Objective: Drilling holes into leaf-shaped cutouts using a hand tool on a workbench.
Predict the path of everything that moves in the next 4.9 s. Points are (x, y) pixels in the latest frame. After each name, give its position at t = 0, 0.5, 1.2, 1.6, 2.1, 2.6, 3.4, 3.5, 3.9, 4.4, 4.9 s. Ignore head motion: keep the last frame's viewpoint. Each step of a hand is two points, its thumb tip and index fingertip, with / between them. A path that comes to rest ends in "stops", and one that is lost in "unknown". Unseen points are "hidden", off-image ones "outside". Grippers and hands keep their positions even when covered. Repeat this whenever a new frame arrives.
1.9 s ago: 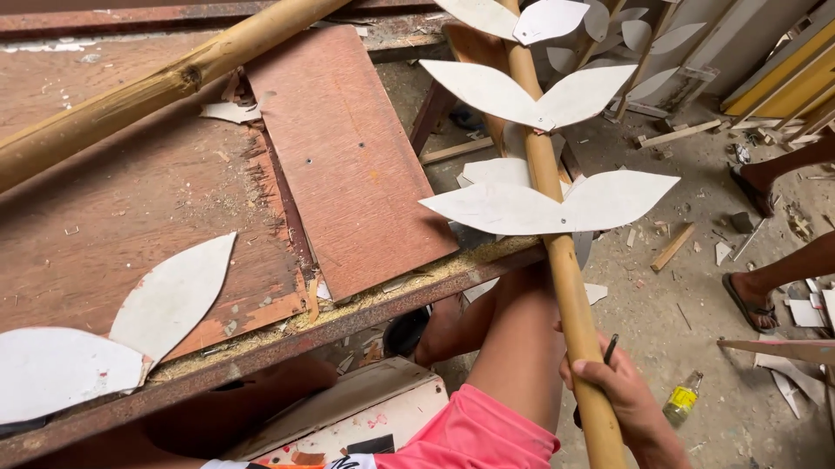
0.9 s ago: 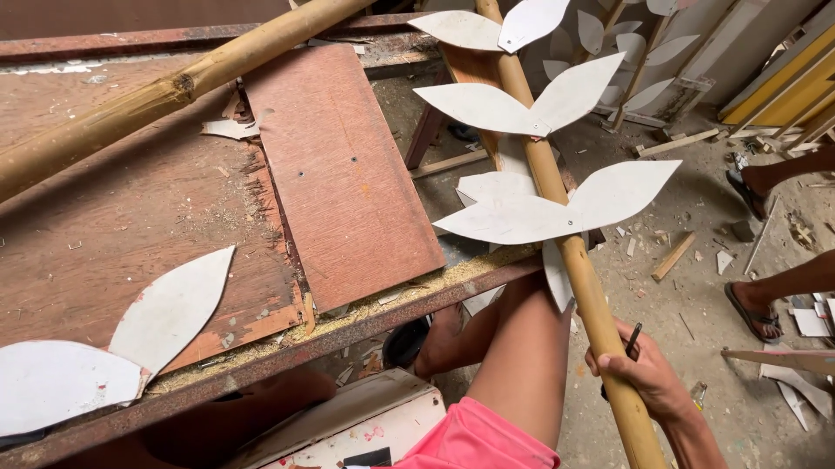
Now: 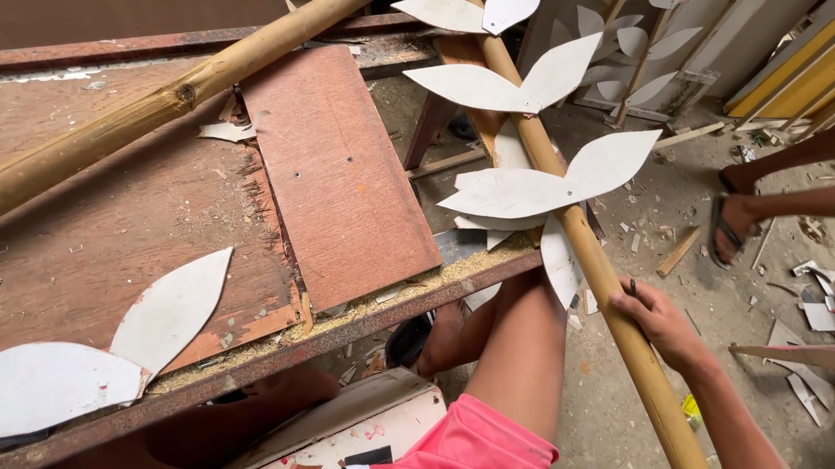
black-handled screwdriver: (634, 292) (488, 288) (243, 281) (335, 228) (382, 221) (389, 271) (396, 262) stops
bright white leaf cutout with red marks: (57, 387) (57, 387) (73, 377) (111, 332) (279, 281) (277, 279) (280, 263) (281, 263) (286, 262) stops
chipped white leaf cutout with peeled back: (171, 311) (171, 311) (168, 324) (248, 274) (354, 263) (347, 256) (356, 239) stops
right hand: (612, 297)/(595, 293) (516, 369)/(515, 331) (192, 359)/(187, 281) (261, 242)/(279, 244) (350, 232)/(339, 196) (362, 308)/(349, 235) (353, 305)/(361, 226) (356, 307)/(362, 226) (356, 305)/(363, 228) stops

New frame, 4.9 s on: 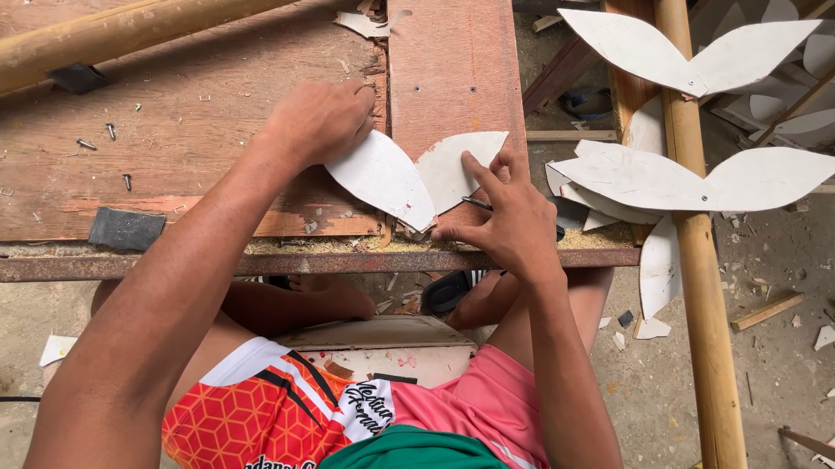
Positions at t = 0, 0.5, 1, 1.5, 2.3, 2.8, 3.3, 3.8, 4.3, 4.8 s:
black-handled screwdriver: (489, 207) (490, 208) (495, 211) (494, 196) (516, 177) (490, 188) (509, 175) (528, 163) (503, 164) (502, 167)
bright white leaf cutout with red marks: (376, 176) (375, 175) (369, 169) (370, 177) (357, 172) (358, 174) (358, 174) (353, 172) (349, 174) (349, 167)
chipped white leaf cutout with peeled back: (457, 169) (457, 169) (455, 167) (450, 172) (470, 187) (465, 189) (470, 202) (455, 178) (448, 179) (447, 178)
left hand: (372, 114)/(355, 111) (362, 99)/(353, 104) (290, 118)/(287, 117) (321, 140)/(343, 124) (293, 134)/(309, 135) (296, 133)/(307, 138) (298, 128)/(309, 134) (315, 126)/(316, 134) (304, 117)/(315, 125) (309, 137)/(306, 122)
right hand: (437, 231)/(465, 162) (438, 234)/(469, 159) (436, 217)/(475, 159) (439, 186)/(500, 143) (480, 189)/(504, 155) (439, 190)/(509, 160) (495, 159)/(500, 159) (482, 152)/(503, 172) (472, 156)/(496, 165) (483, 157)/(493, 161)

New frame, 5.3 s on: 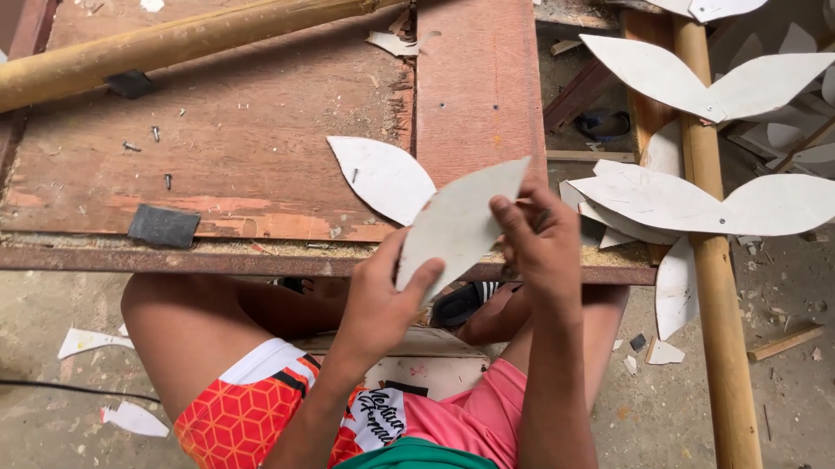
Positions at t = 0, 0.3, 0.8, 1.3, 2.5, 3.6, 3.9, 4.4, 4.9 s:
black-handled screwdriver: (524, 215) (460, 209) (481, 258) (502, 309) (474, 345) (471, 346) (507, 358) (498, 361) (484, 356)
bright white leaf cutout with red marks: (382, 177) (415, 187) (417, 181) (507, 215) (547, 247) (547, 246) (602, 257) (578, 262) (532, 252)
chipped white leaf cutout with peeled back: (459, 225) (371, 226) (295, 230) (360, 232) (328, 254) (341, 265) (394, 251) (409, 254) (395, 250)
left hand: (439, 256)/(425, 228) (358, 261)/(361, 247) (336, 281)/(302, 251) (356, 278)/(355, 253) (321, 277)/(396, 280) (342, 277)/(412, 281) (406, 277)/(476, 254) (408, 290)/(482, 265) (411, 278)/(457, 263)
right hand: (498, 201)/(495, 195) (440, 194)/(454, 196) (454, 209)/(447, 201) (503, 258)/(504, 252) (518, 281)/(501, 271) (516, 277)/(496, 264) (554, 276)/(556, 274) (543, 286)/(527, 283) (503, 289)/(478, 283)

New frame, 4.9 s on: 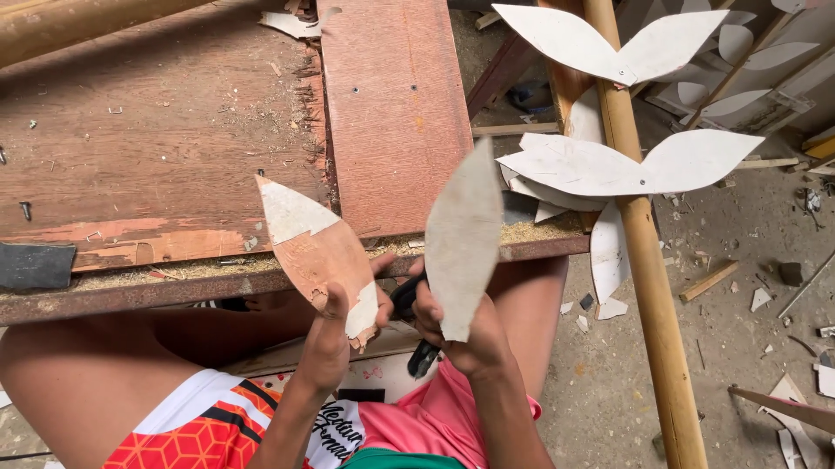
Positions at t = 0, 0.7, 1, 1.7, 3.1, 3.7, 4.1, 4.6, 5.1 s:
bamboo pole with attached white leaves: (637, 211) (637, 211) (637, 211) (654, 208) (676, 209) (666, 208) (660, 205) (633, 209) (621, 211)
black-handled screwdriver: (428, 352) (567, 375) (576, 365) (594, 347) (623, 343) (611, 341) (607, 344) (581, 358) (536, 330)
bright white leaf cutout with red marks: (463, 237) (363, 234) stops
chipped white leaf cutout with peeled back: (317, 254) (284, 198) stops
slender white leaf cutout: hidden hidden hidden hidden (570, 164) (456, 81) (333, 93) (211, 104) (173, 89)
off-white leaf cutout with small hole: hidden hidden hidden hidden (552, 189) (433, 126) (372, 137) (356, 128) (356, 128)
left hand: (332, 285)/(391, 258) (307, 252)/(184, 232) (513, 270)/(506, 257) (556, 213)/(543, 216) (559, 141)/(515, 127) (418, 64)/(381, 77) (282, 102)/(259, 131) (172, 152)/(166, 168) (184, 186)/(169, 184)
right hand: (439, 279)/(414, 275) (576, 316)/(565, 305) (607, 305)/(594, 312) (694, 322)/(637, 312) (710, 314)/(663, 313) (697, 315)/(646, 313) (692, 315)/(641, 316) (649, 312)/(620, 296) (508, 323)/(523, 308)

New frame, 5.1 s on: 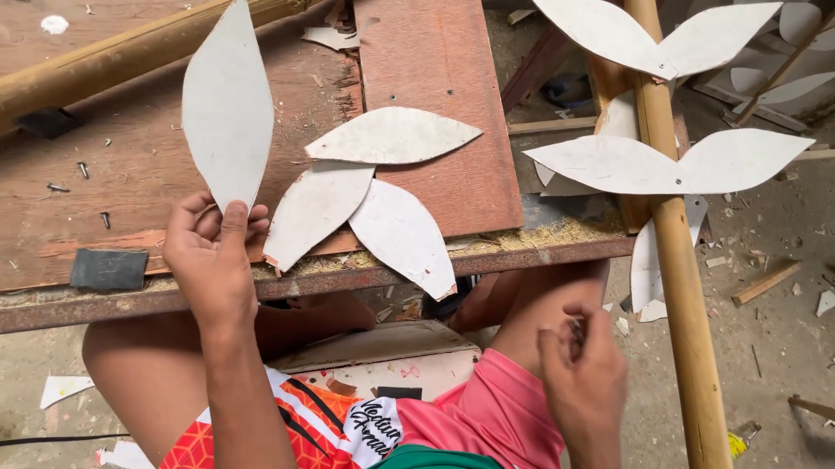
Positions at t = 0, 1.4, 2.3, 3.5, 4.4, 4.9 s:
black-handled screwdriver: (575, 336) (398, 269) stops
chipped white leaf cutout with peeled back: (317, 208) (277, 194) (291, 210) (250, 223) (101, 281) (101, 281)
slender white leaf cutout: (227, 111) (165, 115) (292, 220) (426, 174) (510, 168) (478, 167)
off-white leaf cutout with small hole: (393, 135) (393, 135) (393, 135) (393, 135) (267, 74) (265, 144)
left hand: (238, 199)/(224, 197) (212, 209)/(192, 205) (280, 248)/(262, 211) (276, 250)/(262, 240) (244, 121)/(241, 123) (312, 205)/(289, 181)
right hand: (546, 330)/(562, 314) (286, 211)/(299, 228) (351, 211)/(354, 210) (464, 171)/(438, 177) (531, 173)/(526, 166) (501, 171)/(491, 165)

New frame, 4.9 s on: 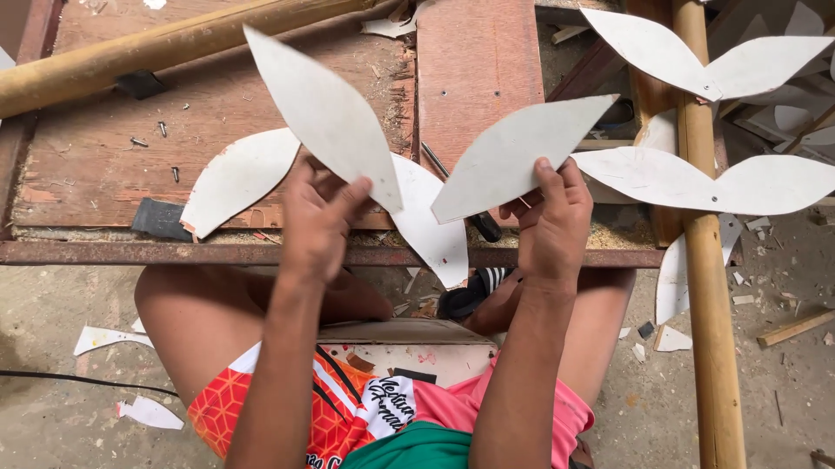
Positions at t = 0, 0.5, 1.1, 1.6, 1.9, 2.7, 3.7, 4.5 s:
bright white leaf cutout with red marks: (431, 225) (431, 225) (431, 225) (431, 225) (400, 211) (597, 140) (431, 131) (428, 139)
slender white leaf cutout: (522, 156) (463, 162) (479, 142) (452, 149) stops
off-white leaf cutout with small hole: (326, 117) (317, 155) (300, 155) (295, 155) (304, 143) (297, 132) (330, 132) (318, 137)
left hand: (365, 174)/(345, 151) (388, 211)/(371, 175) (369, 198)/(342, 163) (360, 196)/(334, 163) (358, 186)/(331, 165) (348, 191)/(320, 178) (373, 197)/(358, 181) (371, 194)/(348, 188)
right hand: (543, 162)/(534, 157) (479, 173)/(479, 164) (493, 169)/(498, 151) (436, 252)/(472, 242) (430, 243)/(457, 247) (566, 159)/(567, 151) (429, 194)/(436, 193) (423, 194)/(425, 190)

